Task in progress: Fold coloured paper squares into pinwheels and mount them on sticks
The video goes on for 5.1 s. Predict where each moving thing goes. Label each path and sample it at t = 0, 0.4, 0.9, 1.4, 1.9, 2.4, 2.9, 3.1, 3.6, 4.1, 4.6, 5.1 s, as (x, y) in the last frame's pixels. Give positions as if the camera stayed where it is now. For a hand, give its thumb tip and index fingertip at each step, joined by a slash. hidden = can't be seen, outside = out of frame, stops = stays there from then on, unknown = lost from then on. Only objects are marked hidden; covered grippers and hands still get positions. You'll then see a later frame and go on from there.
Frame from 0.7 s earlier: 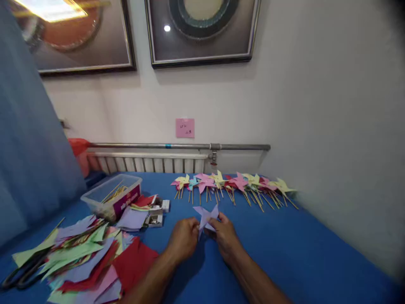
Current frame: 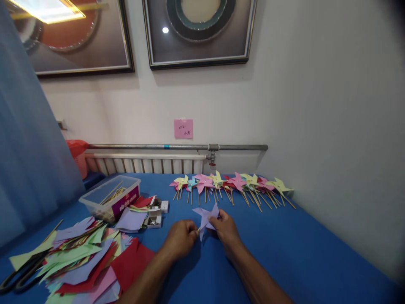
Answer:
purple paper pinwheel on a stick: (207, 219) (200, 209) (184, 199) (182, 198) (190, 186) (192, 179) stops
purple paper square: (131, 220) (131, 220) (131, 220) (131, 220) (131, 220) (131, 220) (131, 220) (131, 220) (131, 220) (139, 219) (138, 215) (138, 211)
left hand: (195, 232)/(196, 238) (193, 226)/(192, 230) (191, 213)/(186, 219) (189, 213)/(184, 219) (194, 221)/(194, 226) (197, 225)/(199, 229) (198, 225)/(200, 230) (197, 225)/(199, 229) (195, 221)/(197, 228) (136, 217)/(137, 219) (138, 211)/(141, 217) (132, 208)/(136, 209)
right hand: (208, 216)/(208, 214) (212, 206)/(213, 207) (191, 234)/(191, 240) (192, 238)/(190, 243) (198, 213)/(196, 216) (193, 197)/(194, 199) (193, 197)/(194, 199) (193, 196)/(194, 199) (200, 235)/(203, 250) (192, 232)/(199, 247) (195, 229)/(202, 244) (195, 231)/(203, 245)

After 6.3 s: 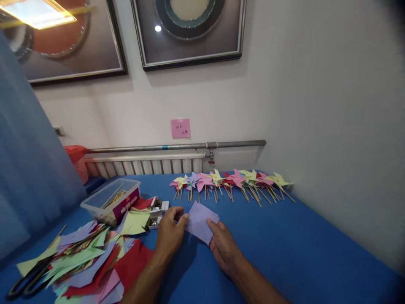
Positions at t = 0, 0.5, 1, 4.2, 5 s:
purple paper square: (202, 222) (196, 227) (198, 230) stops
left hand: (187, 213)/(186, 212) (191, 214)/(186, 219) (194, 216)/(189, 219) (197, 223)/(190, 229) (199, 228)/(191, 231)
right hand: (204, 215)/(198, 212) (199, 219)/(195, 218) (196, 225)/(195, 217) (198, 221)/(197, 225) (196, 227)/(195, 222)

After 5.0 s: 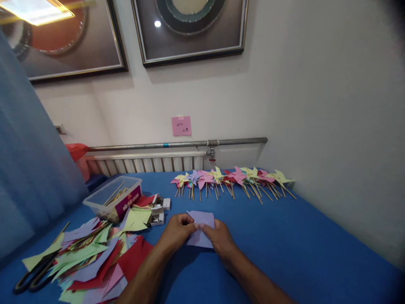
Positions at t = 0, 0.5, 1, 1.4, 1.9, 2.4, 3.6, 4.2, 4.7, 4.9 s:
purple paper square: (201, 228) (200, 226) (200, 227) (200, 228) (200, 228) (199, 227) (207, 221) (206, 222) stops
left hand: (200, 224)/(193, 228) (199, 223)/(191, 228) (198, 224)/(191, 228) (199, 226)/(193, 228) (200, 227)/(193, 228) (200, 224)/(192, 227) (196, 229)/(205, 228) (198, 224)/(199, 227) (197, 223)/(196, 227) (196, 223)/(195, 226)

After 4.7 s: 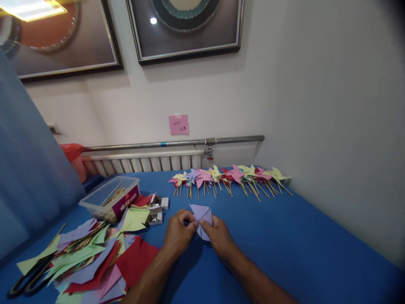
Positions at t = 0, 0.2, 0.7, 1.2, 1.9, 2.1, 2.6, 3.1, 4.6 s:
right hand: (198, 218)/(196, 220) (197, 219)/(195, 220) (198, 220)/(196, 220) (196, 218)/(197, 217) (197, 218)/(203, 221) (196, 219)/(201, 218) (197, 219)/(202, 221) (195, 224)/(197, 224) (203, 210)/(200, 216)

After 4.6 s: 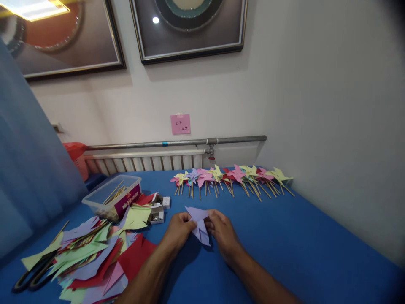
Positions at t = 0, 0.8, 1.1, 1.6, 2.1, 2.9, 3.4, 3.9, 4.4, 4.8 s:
left hand: (197, 223)/(191, 226) (202, 221)/(192, 227) (195, 210)/(189, 219) (197, 218)/(200, 221) (195, 221)/(204, 225) (192, 221)/(202, 224) (192, 209)/(193, 217) (198, 220)/(196, 217) (200, 215)/(195, 222) (198, 215)/(194, 220)
right hand: (205, 210)/(202, 215) (197, 222)/(201, 225) stops

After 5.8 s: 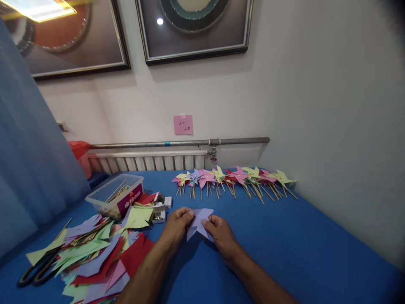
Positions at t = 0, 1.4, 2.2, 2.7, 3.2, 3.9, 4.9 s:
left hand: (198, 211)/(193, 218) (199, 226)/(196, 228) (196, 221)/(191, 224) (197, 222)/(192, 224) (196, 219)/(189, 222) (195, 216)/(188, 221) (192, 214)/(186, 220)
right hand: (198, 218)/(204, 225) (205, 212)/(208, 220) (201, 214)/(201, 222) (199, 217)/(199, 221) (198, 220)/(200, 220) unknown

